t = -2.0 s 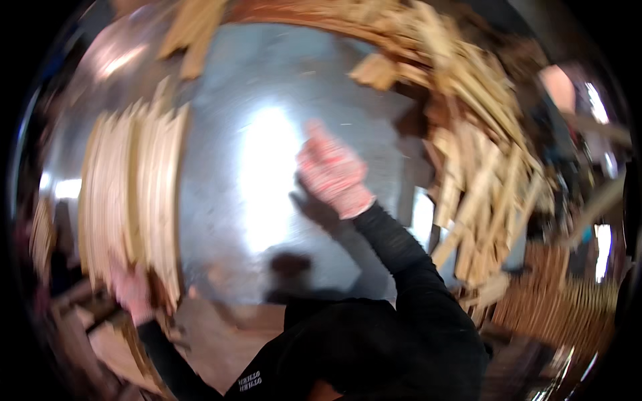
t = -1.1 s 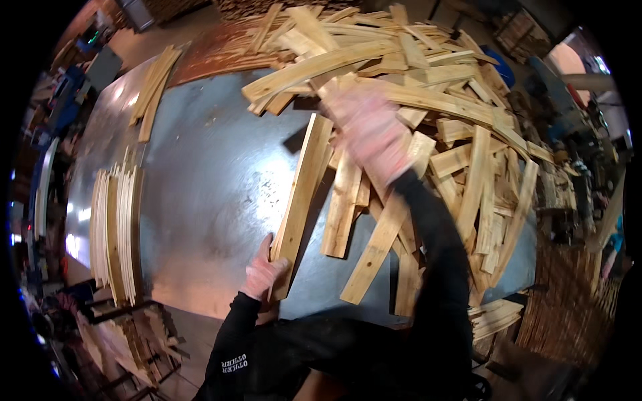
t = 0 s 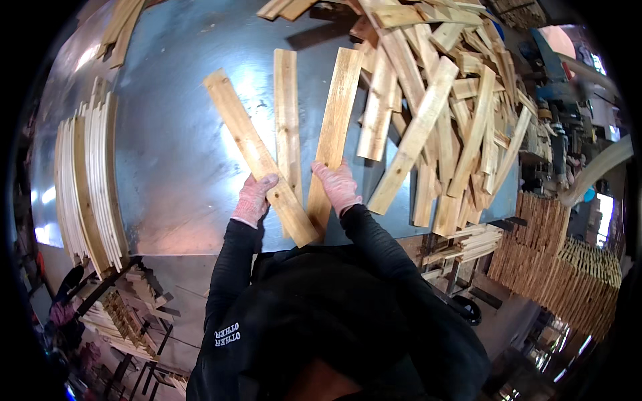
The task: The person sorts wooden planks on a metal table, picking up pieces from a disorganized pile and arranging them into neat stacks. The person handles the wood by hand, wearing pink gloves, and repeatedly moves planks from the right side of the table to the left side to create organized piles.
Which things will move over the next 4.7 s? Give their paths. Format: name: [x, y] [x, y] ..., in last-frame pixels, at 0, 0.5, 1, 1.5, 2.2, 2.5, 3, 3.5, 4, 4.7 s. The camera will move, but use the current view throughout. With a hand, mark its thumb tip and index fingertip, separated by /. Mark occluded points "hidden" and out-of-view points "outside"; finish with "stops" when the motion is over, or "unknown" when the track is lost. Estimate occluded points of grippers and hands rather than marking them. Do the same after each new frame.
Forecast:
long knotty wooden plank: [256, 155] [283, 151] [198, 139] [222, 174] [222, 174] [222, 174] [222, 174] [222, 174] [222, 174] [186, 176]
small bundle of wooden planks: hidden hidden hidden hidden hidden hidden [253, 106] [246, 125] [255, 139] [280, 134]
pale wooden plank: [336, 130] [313, 133] hidden hidden hidden hidden hidden hidden hidden hidden
pale wooden plank: hidden hidden [421, 130] [418, 151] [260, 127] [291, 141] [184, 194] [203, 147] hidden hidden
left hand: [274, 178]/[270, 167] [279, 198]/[263, 182] [231, 191]/[207, 172] [326, 182]/[322, 180] [284, 195]/[276, 191] [303, 176]/[281, 174] [196, 227]/[197, 220] [217, 186]/[203, 183] [214, 196]/[199, 200] [226, 201]/[212, 210]
right hand: [315, 167]/[339, 158] [305, 144]/[320, 143] [393, 138]/[430, 139] [415, 147]/[402, 146] [439, 38]/[452, 6] [429, 60]/[420, 18] [234, 108]/[247, 76] [237, 143]/[243, 130] [244, 158]/[269, 114] [289, 118]/[265, 129]

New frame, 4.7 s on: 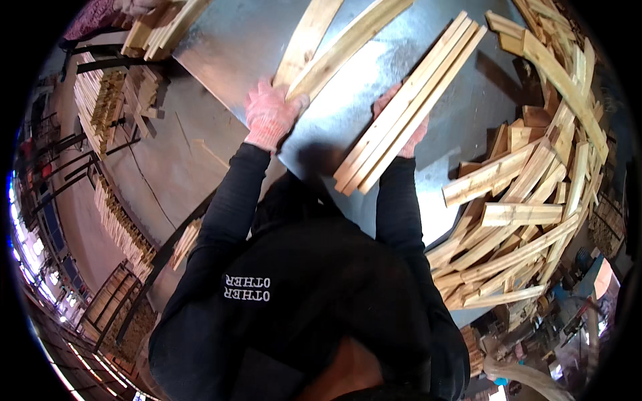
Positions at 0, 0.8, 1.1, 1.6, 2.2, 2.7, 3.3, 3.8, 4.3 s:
long knotty wooden plank: [301, 45] [325, 64] [309, 12] outside outside outside stops
small bundle of wooden planks: [411, 105] [396, 93] [333, 59] [293, 19] outside [274, 6] [247, 9] stops
large bundle of wooden planks: hidden hidden hidden hidden hidden hidden [478, 145] [395, 76] [352, 58]
left hand: [307, 100]/[284, 93] [313, 122]/[307, 110] [277, 69]/[293, 61] [229, 27]/[254, 21] [169, 18]/[164, 12] [252, 50]/[238, 12] [439, 196]/[443, 185] [350, 141]/[348, 124] [351, 105]/[346, 102]
right hand: [432, 103]/[404, 87] [415, 94]/[394, 81] [339, 52]/[354, 54] [268, 48]/[311, 26] [254, 49]/[283, 33] [490, 195]/[506, 213] [513, 230]/[535, 241] [508, 206]/[531, 175] [406, 65]/[429, 69]

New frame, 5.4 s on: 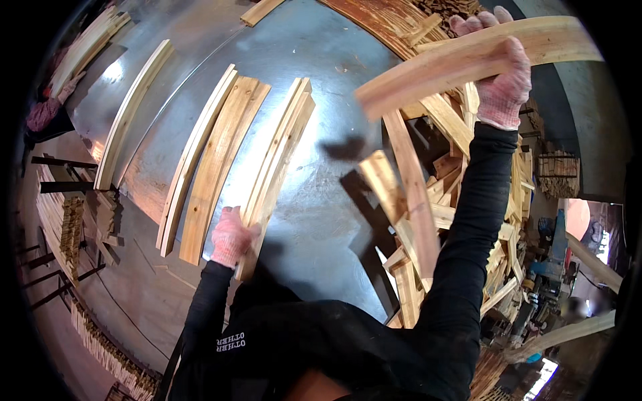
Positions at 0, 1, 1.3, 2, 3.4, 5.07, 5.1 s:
large bundle of wooden planks: [273, 170] [275, 171] [273, 169] [279, 159] [281, 174] [351, 121] [343, 128]
reddish wooden plank: [481, 55] [343, 193] [298, 173] hidden hidden hidden hidden
pale wooden plank: hidden [449, 168] [449, 168] [365, 175] [302, 175] hidden hidden
left hand: [257, 224]/[238, 206] [265, 230]/[234, 194] [266, 228]/[232, 192] [257, 225]/[232, 190] [276, 243]/[246, 201] [324, 90]/[331, 67] [320, 102]/[326, 85]
right hand: [499, 37]/[477, 19] [343, 196]/[342, 191] [271, 203]/[278, 193] [386, 100]/[370, 103] [296, 176]/[300, 174] [456, 141]/[410, 96] [437, 153]/[391, 105]

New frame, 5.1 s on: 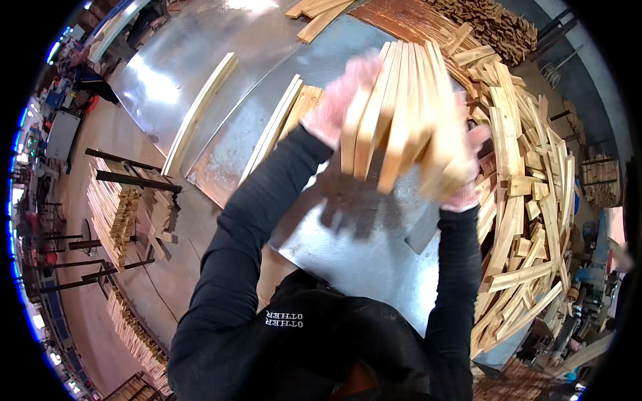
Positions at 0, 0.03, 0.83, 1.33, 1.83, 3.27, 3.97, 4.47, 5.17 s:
pair of tan wooden planks: [301, 112] [301, 112] [305, 151] hidden hidden hidden hidden hidden hidden
large bundle of wooden planks: [406, 115] [400, 121] [353, 178] [277, 159] [276, 153] stops
handful of wooden planks: hidden hidden hidden hidden hidden [491, 294] [488, 246] [361, 174] [362, 191]
left hand: [384, 87]/[386, 73] [381, 99]/[383, 88] [282, 203]/[270, 192] [233, 182]/[235, 171] [360, 182]/[362, 164] [483, 304]/[489, 298] [490, 256]/[488, 238] [378, 164]/[356, 155] [355, 221]/[344, 196]
right hand: [488, 123]/[449, 93] [475, 133]/[436, 102] [347, 219]/[366, 197] [276, 218]/[294, 194] [492, 187]/[508, 164] [512, 323]/[523, 332] [519, 230]/[540, 237] [452, 211]/[460, 180] [385, 183]/[378, 188]

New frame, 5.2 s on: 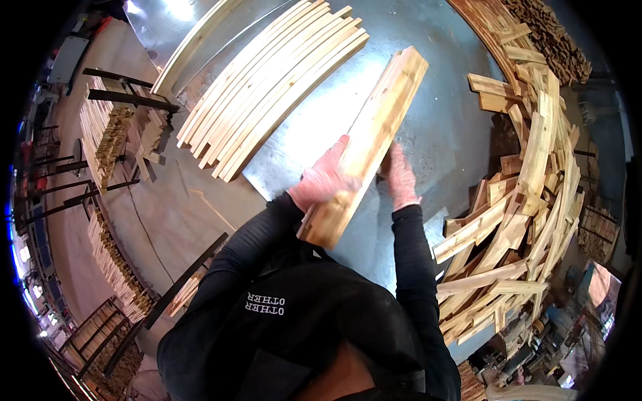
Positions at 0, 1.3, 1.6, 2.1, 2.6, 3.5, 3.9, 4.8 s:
bunch of pale wooden planks: hidden [527, 240] [520, 185] [544, 180] [518, 180] [370, 158] [385, 140] [350, 141]
pale wooden plank: hidden hidden hidden hidden hidden [518, 97] [390, 162] [361, 145]
left hand: [351, 176]/[345, 145] [465, 290]/[474, 264] [506, 224]/[507, 208] [535, 199]/[534, 167] [514, 199]/[511, 188] [362, 205]/[338, 157] [360, 199]/[344, 149] [312, 186]/[308, 176]
right hand: [393, 143]/[384, 146] [496, 284]/[506, 275] [522, 252]/[532, 273] [536, 219]/[550, 229] [484, 220]/[509, 210] [514, 123]/[526, 121] [388, 149]/[392, 149] [333, 157]/[363, 140]

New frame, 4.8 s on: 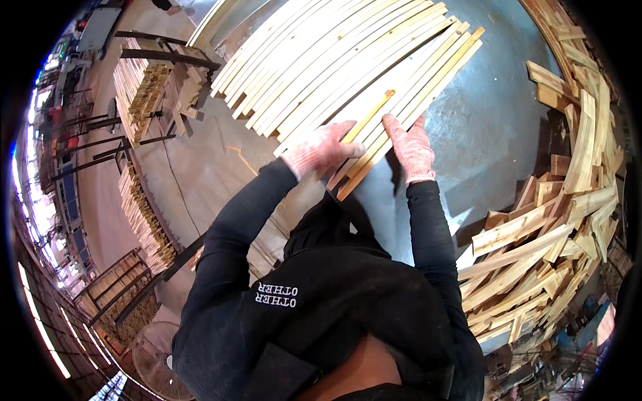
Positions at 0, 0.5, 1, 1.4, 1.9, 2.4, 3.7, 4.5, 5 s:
bunch of tan wooden planks: hidden hidden [522, 222] [552, 162] [516, 158] [501, 96] [437, 134] [449, 136] [433, 114]
reddish wooden plank: hidden hidden hidden hidden hidden hidden hidden [483, 185] [439, 145]
left hand: [359, 145]/[355, 135] [258, 76]/[248, 64] [454, 262]/[462, 245] [518, 205]/[517, 192] [496, 226]/[492, 214] [484, 186]/[478, 162] [391, 185]/[380, 140] [399, 177]/[396, 151] [389, 165]/[377, 134]
right hand: [385, 119]/[419, 109] [444, 155]/[488, 159] [516, 238]/[524, 235] [554, 200]/[570, 210] [595, 198]/[596, 211] [544, 244]/[570, 219] [499, 216]/[511, 206] [469, 183]/[474, 179] [443, 135]/[460, 141]

